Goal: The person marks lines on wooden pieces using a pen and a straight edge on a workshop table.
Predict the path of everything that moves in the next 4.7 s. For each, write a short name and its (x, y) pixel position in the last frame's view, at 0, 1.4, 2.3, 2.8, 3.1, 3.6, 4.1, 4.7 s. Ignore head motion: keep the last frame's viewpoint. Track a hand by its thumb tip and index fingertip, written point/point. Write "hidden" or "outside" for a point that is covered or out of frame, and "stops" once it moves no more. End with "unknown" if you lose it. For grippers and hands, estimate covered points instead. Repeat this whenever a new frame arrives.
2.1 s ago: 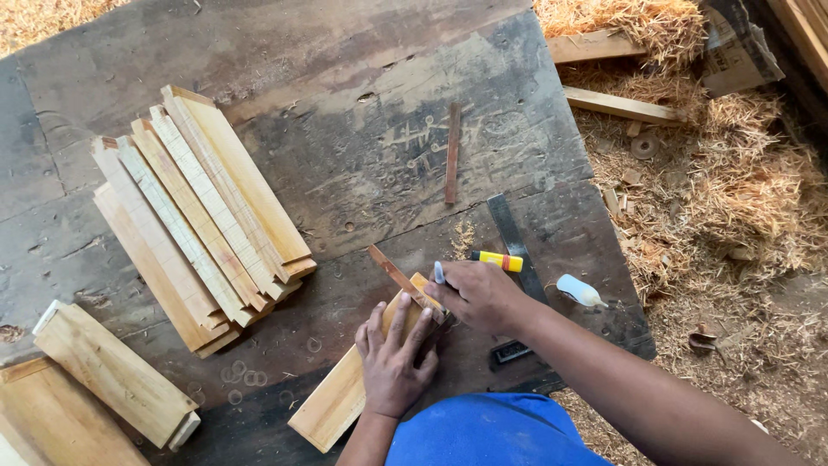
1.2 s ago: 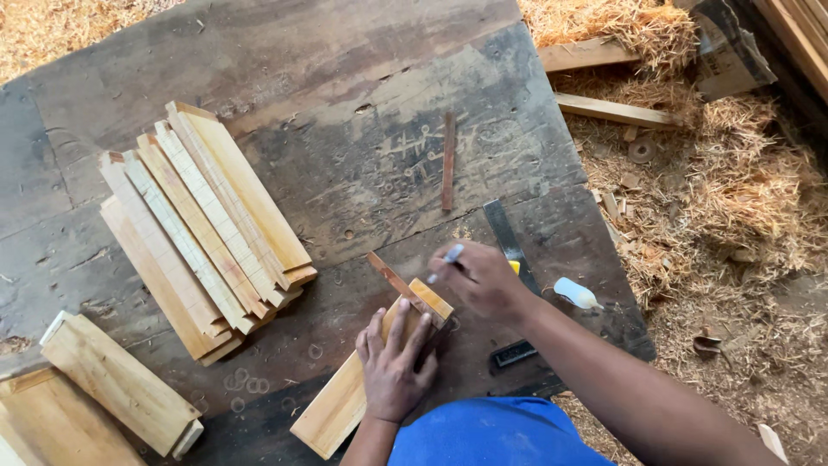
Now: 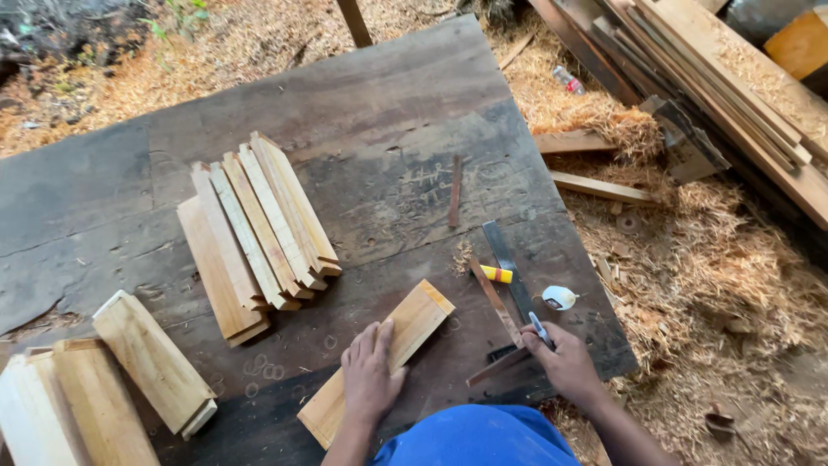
white and blue pen: (541, 330) (532, 334) (532, 320) (539, 333) (538, 330) (542, 322) (545, 328) (513, 336)
brown wooden try square: (502, 317) (493, 322) (494, 315) (499, 320) (498, 312) (502, 310) (506, 314) (479, 330)
yellowish wooden board with tenons: (376, 364) (377, 364) (388, 347) (348, 342) (349, 338) (353, 330) (372, 335) (343, 371)
left hand: (402, 372)/(388, 317) (402, 372)/(387, 331) (402, 362)/(392, 324) (337, 335)/(345, 314) (356, 325)/(346, 309) (363, 325)/(346, 303) (370, 343)/(363, 313) (351, 379)/(348, 371)
right hand: (526, 334)/(523, 333) (516, 341)/(514, 340) (518, 332)/(517, 333) (525, 339)/(522, 339) (525, 339)/(518, 339) (527, 331)/(523, 329) (519, 319)/(518, 319) (499, 346)/(494, 341)

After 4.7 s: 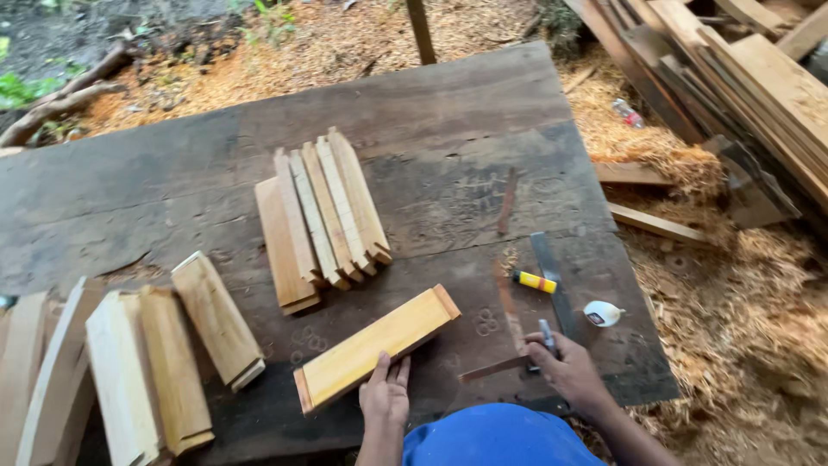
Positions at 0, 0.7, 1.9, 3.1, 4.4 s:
white and blue pen: (547, 337) (473, 317) (477, 317) (476, 321) (453, 274)
brown wooden try square: (514, 326) (437, 303) (434, 294) stops
yellowish wooden board with tenons: (376, 348) (385, 349) (390, 328) stops
left hand: (384, 357)/(380, 350) (448, 360)/(443, 312) (440, 340)/(446, 308) stops
right hand: (533, 344)/(527, 340) (459, 326)/(469, 326) (462, 327)/(465, 326) (460, 331)/(464, 330) (439, 277)/(444, 281)

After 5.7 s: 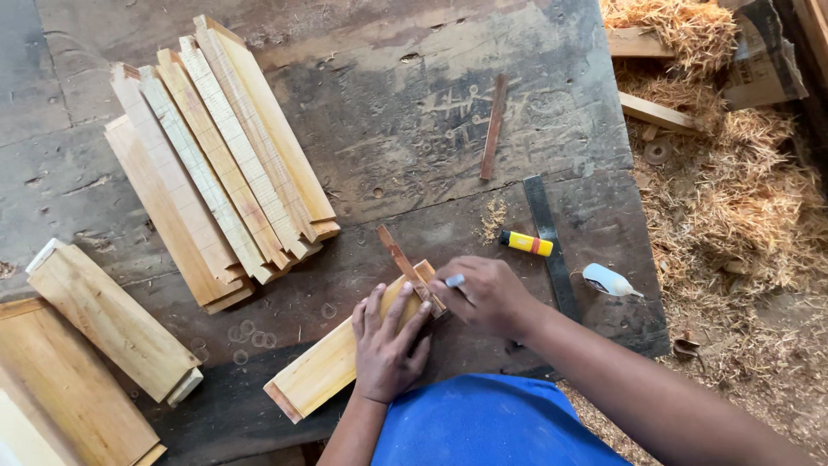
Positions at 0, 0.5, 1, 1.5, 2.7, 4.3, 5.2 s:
white and blue pen: (449, 282) (475, 318) (483, 260) (504, 300) (563, 267) (572, 305) (477, 301)
brown wooden try square: (410, 272) (407, 271) (409, 277) (470, 290) (533, 245) (542, 282) (440, 283)
yellowish wooden board with tenons: (354, 342) (357, 343) (357, 343) (364, 358) (373, 345) (79, 368) (79, 368)
pale tan wooden board with tenons: (175, 175) (175, 175) (175, 175) (175, 175) (175, 175) (293, 320) (374, 372)
left hand: (424, 339)/(426, 305) (424, 339)/(428, 305) (419, 346)/(414, 331) (476, 373)/(472, 351) (405, 348)/(389, 302) (260, 376)/(270, 349) (460, 362)/(438, 289)
right hand: (432, 287)/(438, 284) (454, 319)/(455, 314) (467, 267)/(482, 276) (491, 323)/(486, 318) (540, 279)/(538, 272) (556, 315)/(553, 294) (467, 316)/(471, 294)

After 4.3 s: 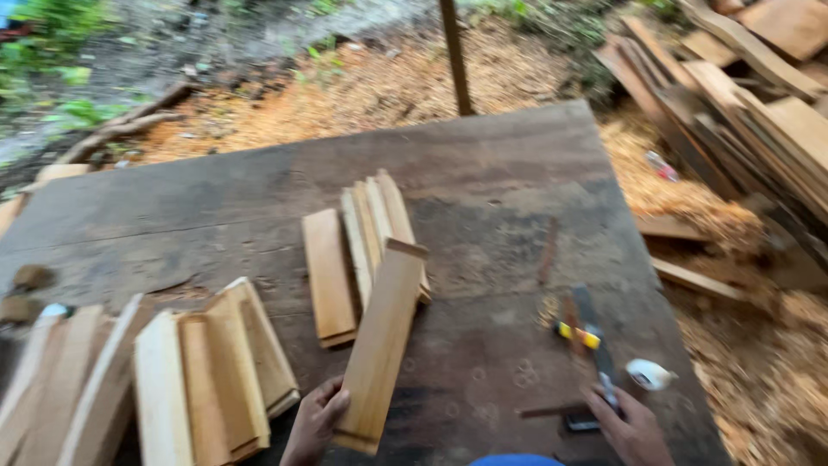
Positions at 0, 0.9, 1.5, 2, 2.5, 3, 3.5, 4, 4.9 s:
white and blue pen: (609, 393) (521, 371) (524, 368) (526, 362) (528, 361) (526, 362) (542, 339) (526, 336) (516, 332)
brown wooden try square: (580, 369) (490, 345) (490, 335) stops
pale tan wooden board with tenons: (382, 344) (433, 389) (447, 372) (458, 357) (462, 355) (460, 356) (452, 357) (442, 360) (442, 361)
left hand: (346, 392)/(354, 381) (502, 415)/(487, 343) (488, 396)/(498, 350) (489, 398)/(499, 348) (489, 397)/(501, 347) (488, 398)/(499, 348) stops
right hand: (596, 401)/(591, 382) (511, 381)/(516, 367) (510, 377)/(519, 363) (515, 374)/(518, 364) (517, 372)/(519, 361) (514, 373)/(519, 361) (537, 343)/(538, 347) (516, 337)/(518, 340) (506, 335)/(511, 337)

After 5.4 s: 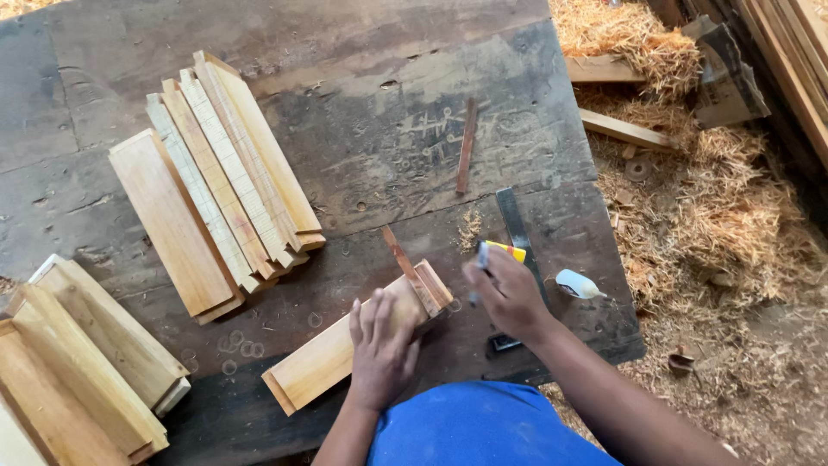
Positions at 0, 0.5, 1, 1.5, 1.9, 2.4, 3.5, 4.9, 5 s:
white and blue pen: (480, 265) (429, 283) (462, 330) (473, 319) (468, 302) (408, 316) (323, 337) (278, 349) (282, 353)
brown wooden try square: (411, 272) (338, 358) (330, 353) (317, 346) (324, 338) (329, 328) stops
pale tan wooden board with tenons: (357, 338) (362, 350) (393, 347) (411, 332) (417, 317) (400, 332) (392, 341) stops
left hand: (416, 344)/(416, 313) (346, 416)/(326, 395) (341, 393)/(336, 380) (351, 380)/(343, 373) (343, 375)/(349, 370) (348, 367)/(356, 361) stops
right hand: (469, 272)/(471, 276) (440, 313)/(424, 269) (467, 378)/(460, 323) (479, 356)/(482, 315) (474, 333)/(475, 295) (413, 337)/(393, 304) (336, 330)/(314, 333) (271, 364)/(283, 355) (276, 368)/(287, 357)

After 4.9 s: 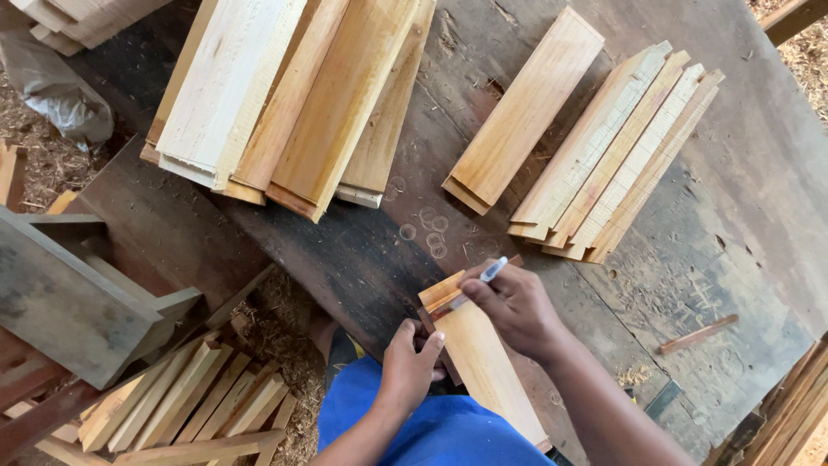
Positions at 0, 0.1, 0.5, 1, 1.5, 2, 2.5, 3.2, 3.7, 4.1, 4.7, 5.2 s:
white and blue pen: (479, 282) (468, 284) (453, 284) (459, 281) (463, 274) (549, 321) (595, 451) outside outside outside outside outside
brown wooden try square: (455, 300) (456, 300) (454, 300) (455, 300) (451, 302) (491, 322) (605, 410) (582, 458) outside (586, 457) (498, 388) (499, 401)
pale tan wooden board with tenons: (486, 365) (486, 366) (485, 368) (484, 368) (479, 368) (483, 368) (472, 379) (450, 352) (426, 365) (420, 361) (420, 361) (415, 356)
left hand: (441, 332)/(436, 334) (441, 332)/(437, 335) (441, 334)/(436, 337) (438, 332)/(433, 335) (435, 332)/(430, 336) (466, 353)/(450, 346) (504, 431)/(535, 392) (455, 395)/(498, 369) (447, 411)/(487, 397) outside/(567, 448) (472, 352)/(489, 334) (473, 359)/(496, 350)
right hand: (466, 284)/(463, 284) (456, 287)/(455, 285) (440, 288)/(444, 287) (449, 286)/(453, 284) (453, 278)/(453, 276) (539, 341)/(550, 341) (569, 448)/(592, 437) outside outside outside outside outside

